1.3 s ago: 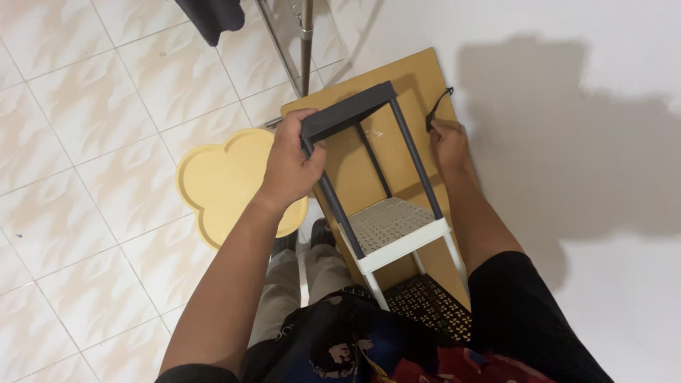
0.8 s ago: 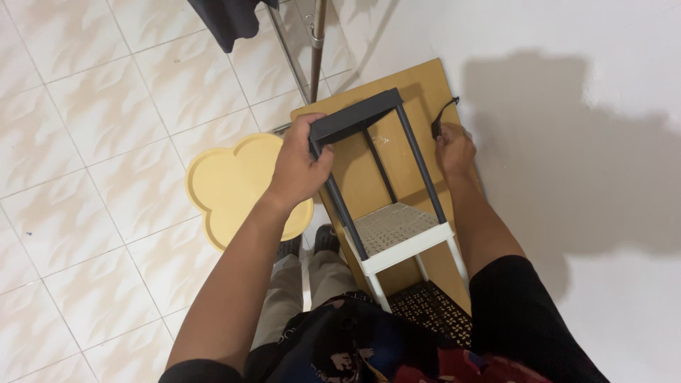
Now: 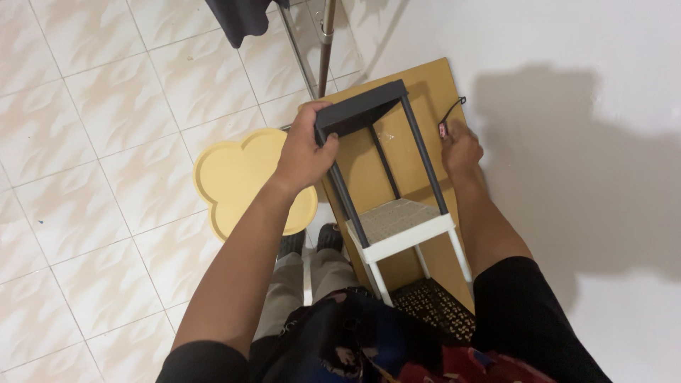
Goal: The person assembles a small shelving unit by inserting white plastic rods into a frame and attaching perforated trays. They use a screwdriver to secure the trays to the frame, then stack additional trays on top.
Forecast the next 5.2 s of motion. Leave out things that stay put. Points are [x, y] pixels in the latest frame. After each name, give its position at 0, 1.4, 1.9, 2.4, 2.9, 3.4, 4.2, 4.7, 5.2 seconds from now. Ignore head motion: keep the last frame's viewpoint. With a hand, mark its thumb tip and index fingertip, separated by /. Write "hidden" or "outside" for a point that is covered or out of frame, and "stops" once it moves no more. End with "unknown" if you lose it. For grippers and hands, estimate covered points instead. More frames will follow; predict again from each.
black and white tiered shelf rack: [402, 228] [435, 225] [426, 228] [435, 237] [456, 252] [485, 267] [468, 279] [480, 285] [473, 291]
left hand: [334, 134]/[328, 102] [309, 111]/[296, 86] [319, 113]/[309, 87] [331, 129]/[321, 111] [403, 206]/[395, 180] outside/[540, 345] [512, 377]/[532, 347] [499, 375]/[531, 350] [504, 376]/[534, 351]
right hand: [447, 137]/[450, 133] [358, 213]/[372, 180] [426, 285]/[443, 259] [508, 372]/[550, 359] [499, 380]/[526, 354] outside outside [585, 366]/[599, 356] [596, 366]/[598, 352]

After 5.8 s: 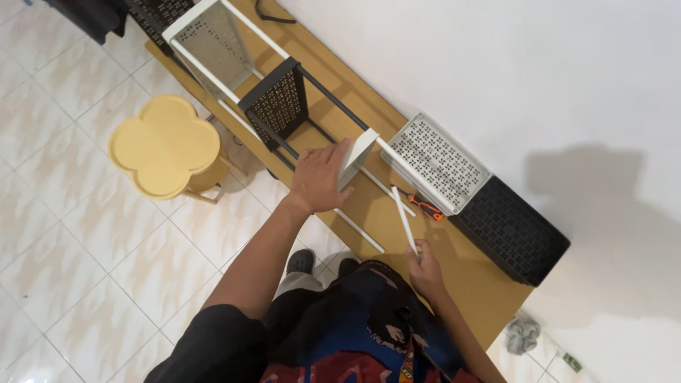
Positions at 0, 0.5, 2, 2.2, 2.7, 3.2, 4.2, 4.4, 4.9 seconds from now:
black and white tiered shelf rack: [261, 94] [253, 102] [255, 106] [256, 99] [255, 100] [251, 95] [273, 88] [277, 85] [283, 92]
white plastic rod: [404, 220] [372, 221] [369, 218] [371, 216] [367, 214] stops
left hand: [349, 190]/[346, 138] [344, 211]/[343, 153] [340, 202]/[340, 173] [340, 195]/[339, 174] [337, 198]/[338, 173] [341, 193]/[338, 168] [332, 193]/[331, 169] stops
right hand: [409, 249]/[411, 246] [388, 242]/[389, 233] [375, 231]/[381, 228] [371, 224]/[382, 232] [354, 210]/[363, 213] [342, 190]/[347, 207] [379, 227]/[380, 236] [377, 236]/[382, 228] [397, 228]/[390, 225]

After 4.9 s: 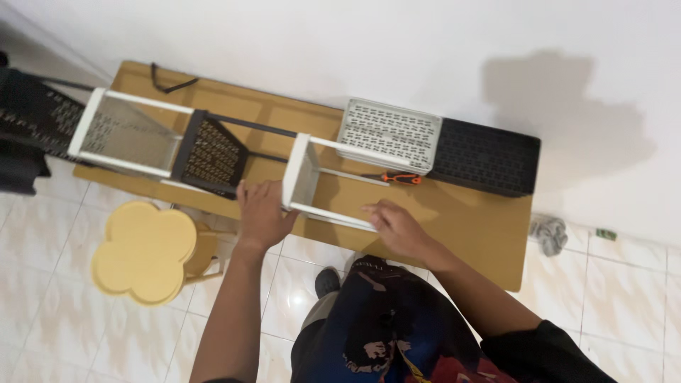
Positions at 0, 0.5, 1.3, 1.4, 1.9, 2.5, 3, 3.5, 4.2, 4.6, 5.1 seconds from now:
black and white tiered shelf rack: [191, 149] [196, 141] [191, 141] [192, 143] [203, 141] [203, 141] [203, 141] [190, 139] [171, 97] [200, 79] [233, 66]
white plastic rod: [334, 216] [336, 209] [333, 212] [333, 213] [339, 211] [339, 211] [339, 211] [358, 214] [328, 149] [249, 16] outside
black perforated tray: [485, 156] [485, 156] [483, 143] [476, 142] [411, 154] [384, 176] [433, 207] [470, 198] [475, 154] [496, 123] [529, 53]
left hand: [297, 209]/[288, 186] [290, 203]/[277, 181] [288, 205]/[275, 174] [289, 212]/[271, 167] [372, 240]/[368, 214] [332, 250]/[333, 230] [371, 260]/[370, 228] [309, 208]/[303, 170] [253, 128]/[255, 97] [178, 36]/outside outside
right hand: [373, 215]/[367, 214] [449, 182]/[455, 165] [459, 180]/[463, 175] [449, 186]/[452, 179] [399, 222]/[400, 211] [432, 209]/[437, 194] [423, 250]/[422, 240] [445, 235]/[450, 237] [439, 195]/[448, 197] [456, 173]/[467, 171] [494, 118]/[507, 109]

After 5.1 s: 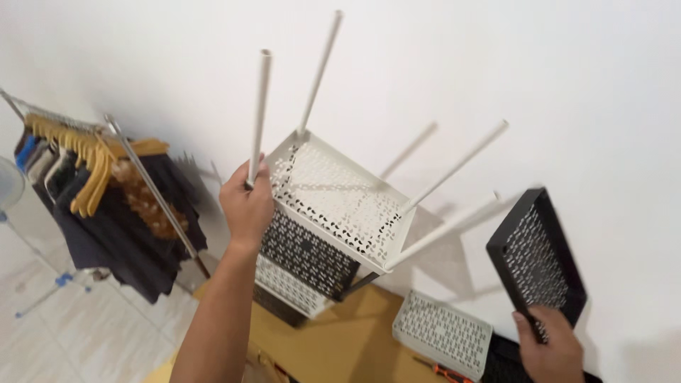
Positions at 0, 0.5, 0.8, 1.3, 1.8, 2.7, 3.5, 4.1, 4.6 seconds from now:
black and white tiered shelf rack: [314, 229] [317, 228] [254, 304] outside outside outside outside outside outside
white plastic rod: [259, 117] [190, 97] [52, 235] outside outside outside hidden hidden hidden
black perforated tray: [537, 264] [599, 209] [548, 229] [359, 297] [295, 334] [263, 360] outside stops
left hand: [262, 165]/[262, 155] [230, 155]/[235, 152] [103, 245]/[108, 233] outside outside outside outside outside outside
right hand: [517, 315]/[529, 309] [566, 280]/[583, 278] [527, 295]/[543, 289] [382, 333]/[385, 323] [322, 365]/[326, 355] outside outside outside outside

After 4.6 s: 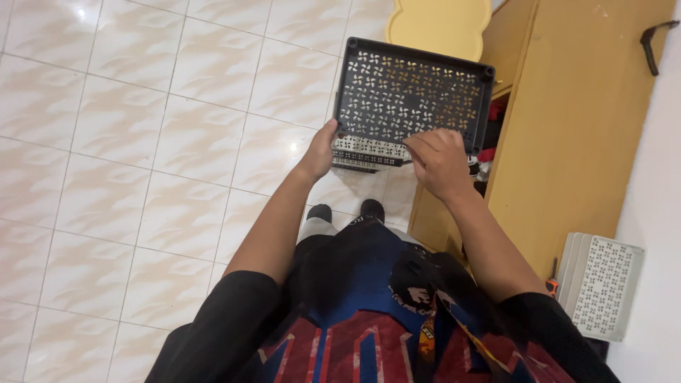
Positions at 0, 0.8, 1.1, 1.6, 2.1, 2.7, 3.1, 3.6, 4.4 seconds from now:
black and white tiered shelf rack: [372, 149] [375, 149] [377, 145] [383, 146] [386, 144] [391, 146] [402, 130] [400, 128] [359, 155]
black perforated tray: [414, 97] [404, 100] [398, 93] [397, 92] [394, 96] [399, 96] [407, 102] [406, 99] [426, 107]
left hand: [332, 122]/[352, 127] [321, 120]/[337, 130] [320, 119]/[335, 130] [323, 120]/[337, 130] [323, 121]/[332, 139] [340, 145]/[349, 147] [344, 149]/[352, 148] [347, 150]/[355, 152] [332, 135]/[338, 133]
right hand: [410, 150]/[407, 143] [473, 150]/[453, 140] [474, 133]/[457, 126] [469, 127]/[452, 125] [462, 135]/[441, 136] [476, 112]/[456, 112] [487, 130]/[470, 121] [485, 117]/[466, 111] [424, 157]/[428, 147]

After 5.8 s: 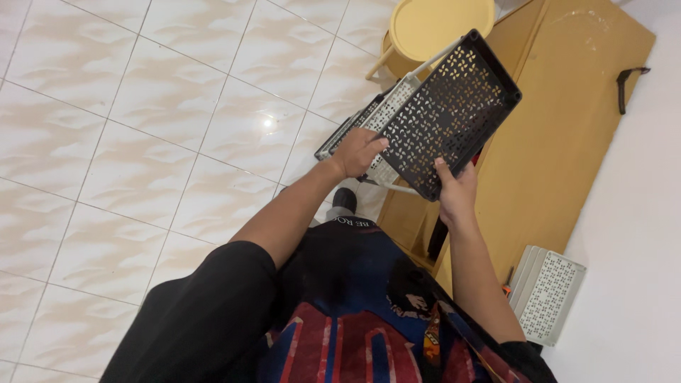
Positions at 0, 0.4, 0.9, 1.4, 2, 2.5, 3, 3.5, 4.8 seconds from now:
black and white tiered shelf rack: [378, 126] [361, 132] [360, 133] [359, 129] [354, 155] [344, 142] [338, 143] [336, 142] [404, 154]
black perforated tray: [449, 115] [462, 134] [463, 138] [454, 160] [414, 116] [415, 93] [401, 98] [396, 107] [420, 74]
left hand: [386, 143]/[382, 151] [404, 186]/[404, 173] [406, 184]/[409, 170] [392, 159]/[385, 161] [331, 116]/[342, 118] [332, 101]/[335, 102] [321, 104]/[326, 112] [335, 122]/[301, 88] [390, 137]/[390, 111]
right hand: [439, 160]/[448, 151] [411, 180]/[422, 158] [413, 177]/[416, 161] [393, 143]/[395, 138] [327, 89]/[334, 106] [324, 63]/[335, 84] [323, 81]/[327, 78] [468, 82]/[463, 89] [413, 158]/[407, 157]

